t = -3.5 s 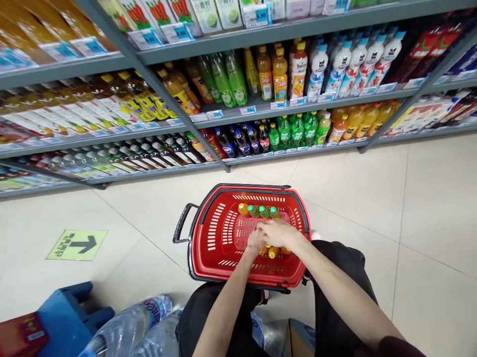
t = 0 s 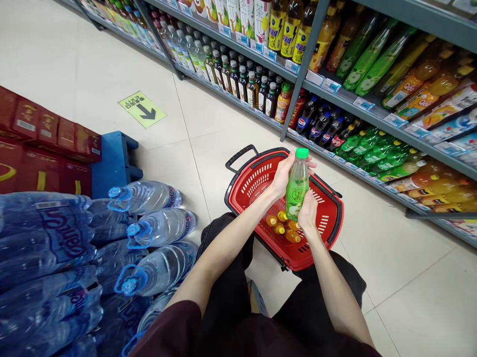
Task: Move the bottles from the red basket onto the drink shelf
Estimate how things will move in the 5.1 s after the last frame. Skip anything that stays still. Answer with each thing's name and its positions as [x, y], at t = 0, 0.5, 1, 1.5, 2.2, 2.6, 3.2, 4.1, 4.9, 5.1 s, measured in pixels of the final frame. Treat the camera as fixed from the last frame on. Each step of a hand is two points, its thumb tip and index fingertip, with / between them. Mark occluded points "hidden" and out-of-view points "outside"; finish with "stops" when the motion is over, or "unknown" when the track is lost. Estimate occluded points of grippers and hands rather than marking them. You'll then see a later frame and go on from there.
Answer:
green apple drink bottle: [297, 186] [298, 187] [292, 187] [296, 188] [287, 182] [288, 183] [289, 179] stops
left hand: [292, 145]/[311, 160] [301, 154]/[311, 162] [293, 147]/[301, 158] [298, 151]/[307, 159] [302, 158]/[297, 158] [293, 142]/[297, 157] [282, 133]/[300, 151] [300, 153]/[299, 150] [300, 150]/[295, 151] [304, 158]/[300, 157]
right hand: [309, 190]/[296, 196] [309, 191]/[297, 199] [314, 188]/[292, 191] [299, 198]/[286, 204] [297, 193]/[289, 192] [297, 193]/[282, 193] [300, 190]/[288, 191] [300, 191]/[286, 191] [278, 208]/[283, 197] [276, 205]/[288, 196]

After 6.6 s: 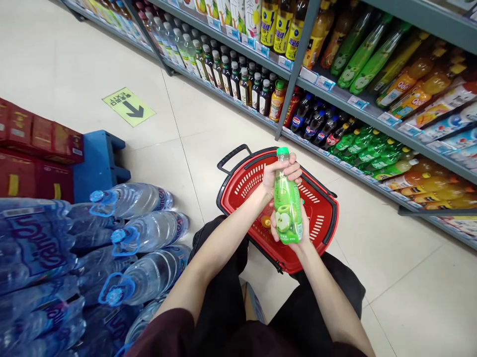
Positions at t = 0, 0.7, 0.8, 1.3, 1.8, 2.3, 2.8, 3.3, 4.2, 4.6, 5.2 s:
green apple drink bottle: [287, 198] [289, 199] [290, 198] [286, 194] [285, 193] [284, 193] [284, 191] [291, 195] [296, 189] [315, 180] [353, 61]
left hand: [293, 162]/[288, 164] [293, 162]/[295, 163] [292, 161]/[295, 161] [292, 164]/[303, 158] [291, 163]/[300, 159] [291, 162]/[299, 158] [294, 159]/[297, 155] [305, 165]/[307, 160] [263, 194]/[283, 179] [274, 184]/[288, 169] [275, 194]/[280, 184]
right hand: [299, 197]/[271, 206] [293, 201]/[269, 209] [295, 201]/[271, 207] [297, 197]/[276, 203] [295, 199]/[275, 206] [294, 196]/[274, 206] [288, 197]/[277, 200] [279, 197]/[289, 186] [318, 180]/[315, 182] [345, 172]/[343, 176] [369, 41]/[379, 46]

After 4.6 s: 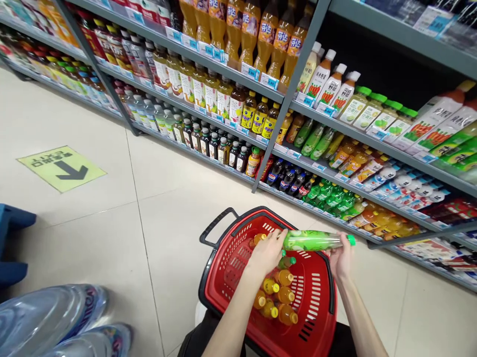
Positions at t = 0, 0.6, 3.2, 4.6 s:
green apple drink bottle: [315, 241] [319, 149] [303, 135] [303, 135]
left hand: [278, 253]/[287, 233] [277, 263]/[278, 247] [276, 277]/[275, 263] [264, 267]/[258, 260]
right hand: [340, 232]/[338, 234] [328, 142]/[332, 142] [285, 147]/[290, 144] [310, 310]/[307, 307]

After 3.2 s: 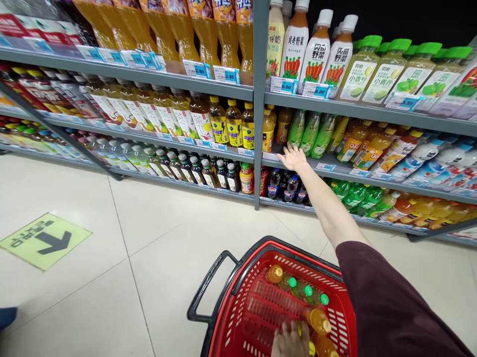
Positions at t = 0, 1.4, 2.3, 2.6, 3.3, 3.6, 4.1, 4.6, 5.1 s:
orange Qoo juice bottle: [317, 320] [317, 320] [319, 318] [317, 316] [305, 304] [335, 283] [344, 283] [347, 283] [349, 282]
left hand: outside/[304, 324] [290, 338]/[280, 322] outside outside outside/[353, 347] outside/[376, 337] outside/[391, 347] outside/[390, 340] outside/[388, 335]
right hand: [279, 154]/[284, 148] outside outside/[360, 347] outside/[346, 345] outside [408, 348]/[393, 328] outside/[414, 300] outside/[415, 293] outside/[422, 295]

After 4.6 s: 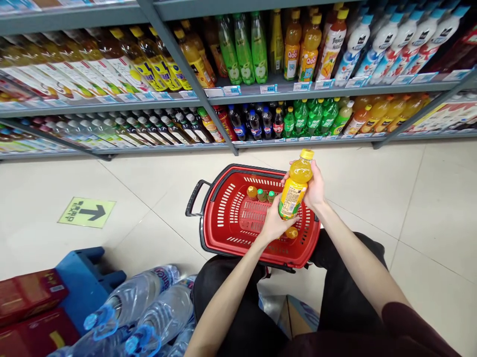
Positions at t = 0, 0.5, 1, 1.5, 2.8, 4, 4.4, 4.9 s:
orange Qoo juice bottle: [295, 185] [297, 184] [300, 191] [305, 195] [306, 191] stops
left hand: [300, 218]/[288, 195] [300, 219]/[287, 194] [298, 231]/[298, 202] [289, 231]/[308, 224] [285, 211]/[302, 204] [284, 210]/[301, 201] [285, 211]/[301, 202] [283, 209]/[300, 206]
right hand: [314, 158]/[289, 162] [316, 157]/[293, 162] [318, 157]/[303, 160] [324, 156]/[311, 163] [327, 154]/[314, 161] stops

